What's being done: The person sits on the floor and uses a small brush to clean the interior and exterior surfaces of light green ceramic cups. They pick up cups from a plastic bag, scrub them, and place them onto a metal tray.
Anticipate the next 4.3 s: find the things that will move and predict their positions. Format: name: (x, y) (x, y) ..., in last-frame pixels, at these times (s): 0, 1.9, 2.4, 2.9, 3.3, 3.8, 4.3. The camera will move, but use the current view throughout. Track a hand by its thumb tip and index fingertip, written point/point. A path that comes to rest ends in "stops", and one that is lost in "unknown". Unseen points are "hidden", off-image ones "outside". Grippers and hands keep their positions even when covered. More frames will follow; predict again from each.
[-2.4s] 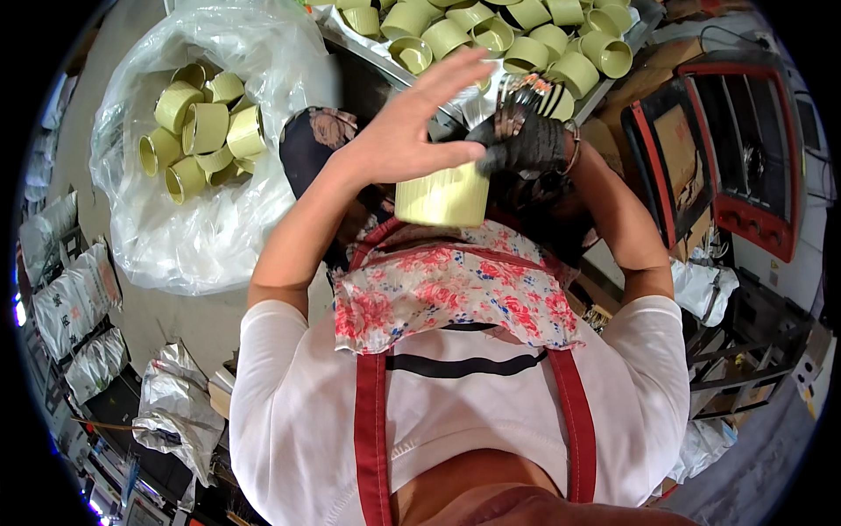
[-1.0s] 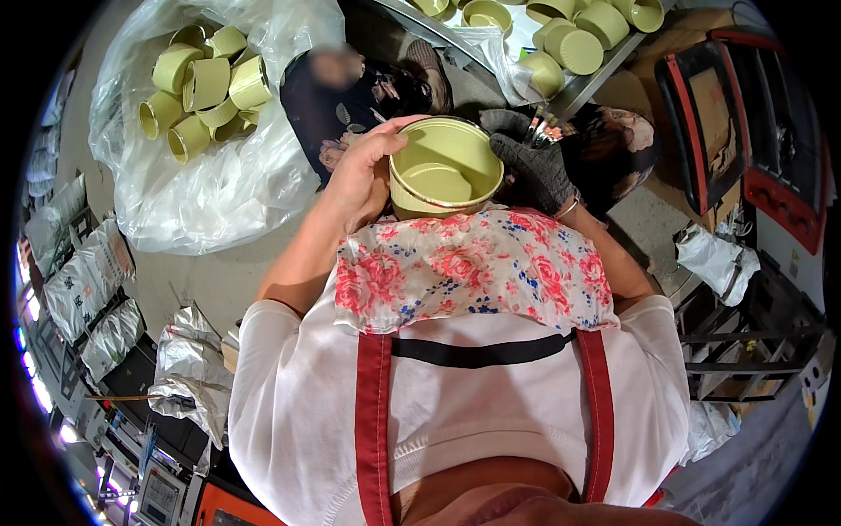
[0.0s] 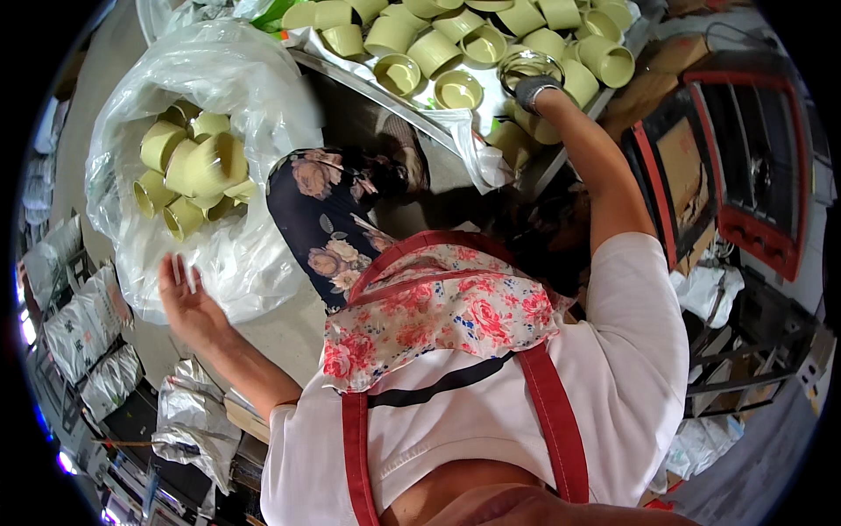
light green ribbed cup: (214, 164) (223, 130) stops
light green ribbed cup: (536, 118) (419, 247) (425, 278) (256, 213) (235, 218) stops
light green ribbed cup: hidden hidden hidden hidden (506, 98) (434, 255) (421, 270)
bunch of thin metal rings: (530, 70) (497, 216) (463, 213) (534, 81) (557, 96) (482, 147) (498, 199)
left hand: (161, 282)/(164, 257) (376, 253)/(398, 237) (381, 257)/(384, 274) (204, 258)/(203, 238) (195, 231)/(199, 216) (446, 225)/(463, 158) (427, 280)/(407, 258)
right hand: (521, 91)/(522, 88) (456, 260)/(451, 251) (438, 263)/(427, 246) (475, 105)/(477, 98) (509, 86)/(521, 84) (457, 201)/(446, 191) (452, 260)/(452, 251)

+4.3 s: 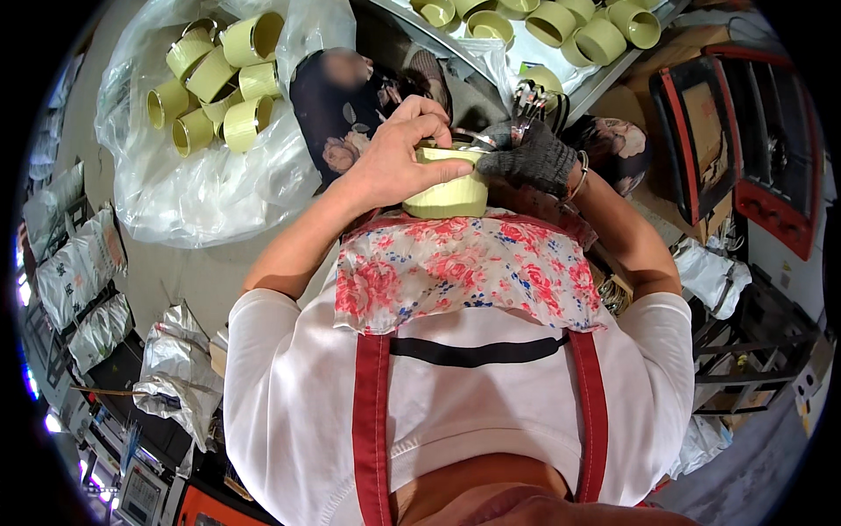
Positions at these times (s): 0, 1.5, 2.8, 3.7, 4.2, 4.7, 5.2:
light green ribbed cup: (445, 181) (440, 189) (196, 135) (196, 135) (196, 135) (196, 135) hidden
light green ribbed cup: hidden hidden (458, 50) (437, 183) (434, 168) (446, 201) (190, 135)
bunch of thin metal rings: (536, 105) (497, 120) outside (494, 100) (489, 105) (466, 117) (511, 10)
left hand: (460, 169)/(440, 142) (404, 134)/(405, 149) (386, 27)/outside (420, 170)/(424, 154) (398, 140)/(416, 133) (415, 140)/(430, 145) (147, 171)/(159, 152)
right hand: (483, 162)/(484, 157) (470, 175)/(462, 149) (501, 33)/(510, 36) (482, 162)/(464, 149) (486, 161)/(473, 151) (463, 162)/(456, 148) outside/(476, 6)

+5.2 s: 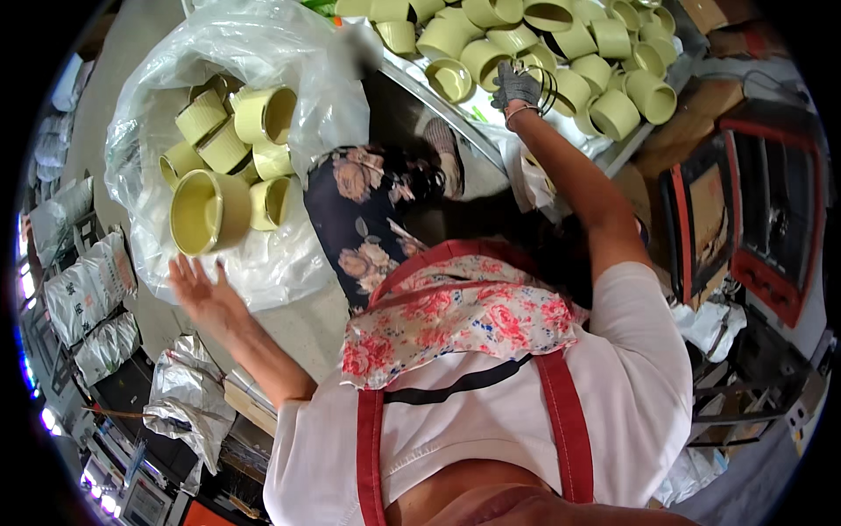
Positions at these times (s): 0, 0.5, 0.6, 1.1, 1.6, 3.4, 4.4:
light green ribbed cup: (210, 212) (227, 205) stops
light green ribbed cup: (485, 63) (457, 69) (456, 131) (439, 286) (442, 283) (285, 179) (285, 179)
light green ribbed cup: hidden hidden hidden hidden hidden (468, 139) (450, 267)
bunch of thin metal rings: (530, 85) (514, 54) (515, 82) (500, 207) (493, 214) (526, 84) (497, 217)
left hand: (177, 272)/(184, 243) (323, 176)/(315, 152) (396, 163)/(387, 125) (443, 264)/(442, 254) (413, 260)/(419, 249) (389, 172)/(388, 136) (421, 259)/(425, 255)
right hand: (502, 62)/(494, 78) (488, 84)/(494, 87) (493, 121)/(500, 123) (472, 268)/(468, 244) (478, 260)/(468, 245) (522, 115)/(507, 117) (492, 259)/(480, 249)

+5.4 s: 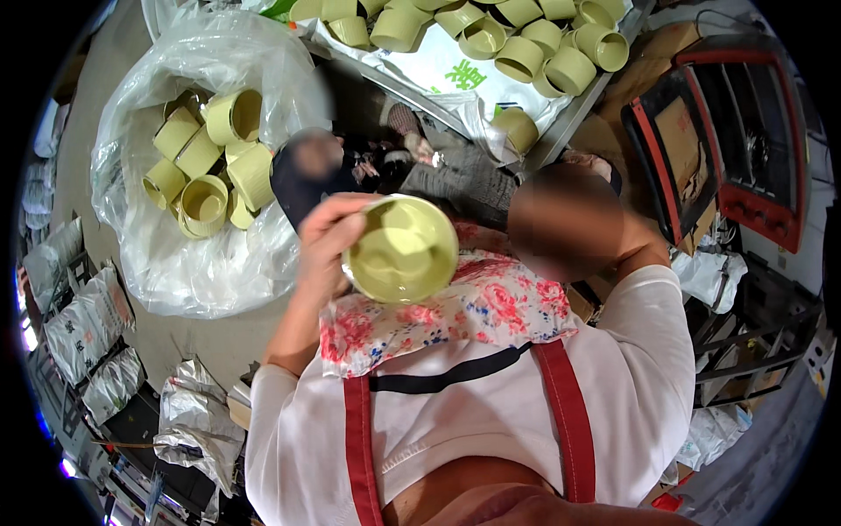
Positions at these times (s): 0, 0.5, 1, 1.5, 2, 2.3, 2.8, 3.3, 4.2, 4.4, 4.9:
light green ribbed cup: (401, 249) (204, 169) stops
light green ribbed cup: hidden (528, 64) (469, 88) (439, 72) stops
light green ribbed cup: hidden hidden hidden hidden (484, 54) (443, 115) (425, 239) (427, 227) (256, 209) (166, 212) (169, 226)
bunch of thin metal rings: (427, 154) (528, 65) (503, 75) (503, 50) (507, 59) (494, 49) (450, 166) (462, 180) (476, 64) (499, 32) (480, 27)
left hand: (343, 214)/(352, 206) (195, 225)/(196, 211) (446, 165)/(453, 98) (420, 158)/(413, 129) (410, 126)/(406, 113) (414, 114)/(405, 67) (403, 241)/(407, 227) (387, 221)/(394, 202) (203, 233)/(209, 210) (157, 274)/(160, 252) (290, 153)/(287, 135)
right hand: (432, 185)/(419, 176) (534, 80)/(534, 78) (486, 116)/(488, 113) (487, 74)/(494, 70) (481, 69)/(490, 70) (468, 92)/(473, 91) (450, 223)/(444, 210) (466, 233)/(454, 225) (466, 77)/(464, 68) (470, 33)/(477, 42) (459, 50)/(466, 48)

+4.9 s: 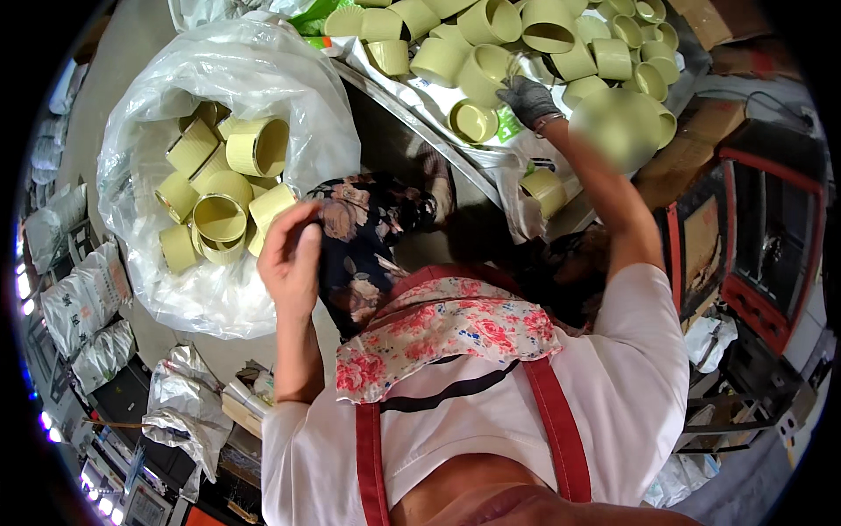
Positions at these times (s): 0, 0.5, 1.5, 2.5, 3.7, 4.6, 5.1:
light green ribbed cup: (485, 74) (430, 313) (439, 319) (424, 325) (166, 162) (157, 173) (157, 173)
light green ribbed cup: hidden hidden hidden hidden (617, 136) (440, 319) (441, 317)
bunch of thin metal rings: (526, 72) (462, 246) (499, 287) (433, 275) (641, 105) (445, 293) (441, 293)
left hand: (315, 228)/(311, 206) (434, 308)/(427, 289) (405, 311)/(421, 297) (410, 297)/(408, 303) (154, 289)/(153, 259) (429, 312)/(436, 294) (413, 299)/(420, 287)
right hand: (499, 96)/(506, 92) (457, 290)/(454, 275) (468, 322)/(456, 297) (440, 302)/(429, 294) (648, 92)/(647, 92) (472, 314)/(469, 292) (488, 308)/(477, 303)

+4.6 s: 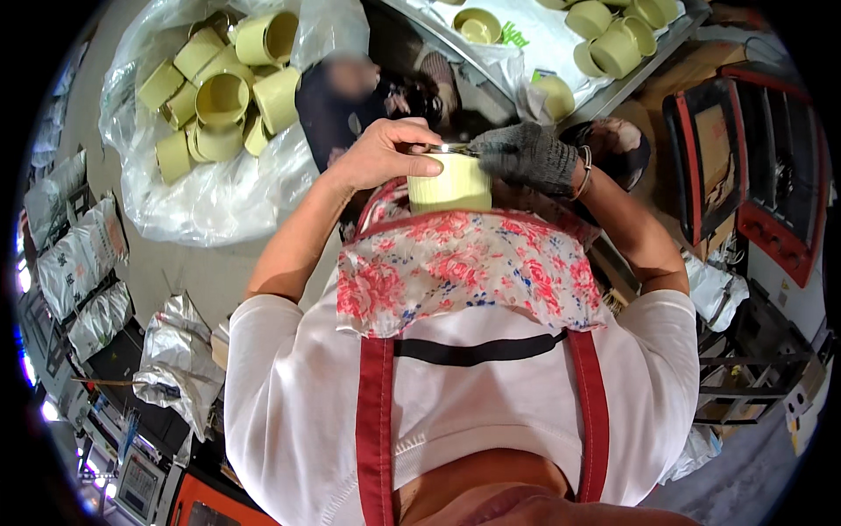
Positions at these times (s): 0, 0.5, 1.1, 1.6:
light green ribbed cup: (448, 180) (449, 184) (453, 208) (321, 140)
bunch of thin metal rings: (453, 149) (449, 155) (453, 203) (319, 132)
left hand: (435, 169)/(443, 153) (418, 157)/(425, 147) (423, 156)/(427, 167) (256, 135)/(264, 118)
right hand: (485, 170)/(479, 153) (501, 177)/(489, 169) (480, 194)/(467, 163) (399, 85)/(392, 58)

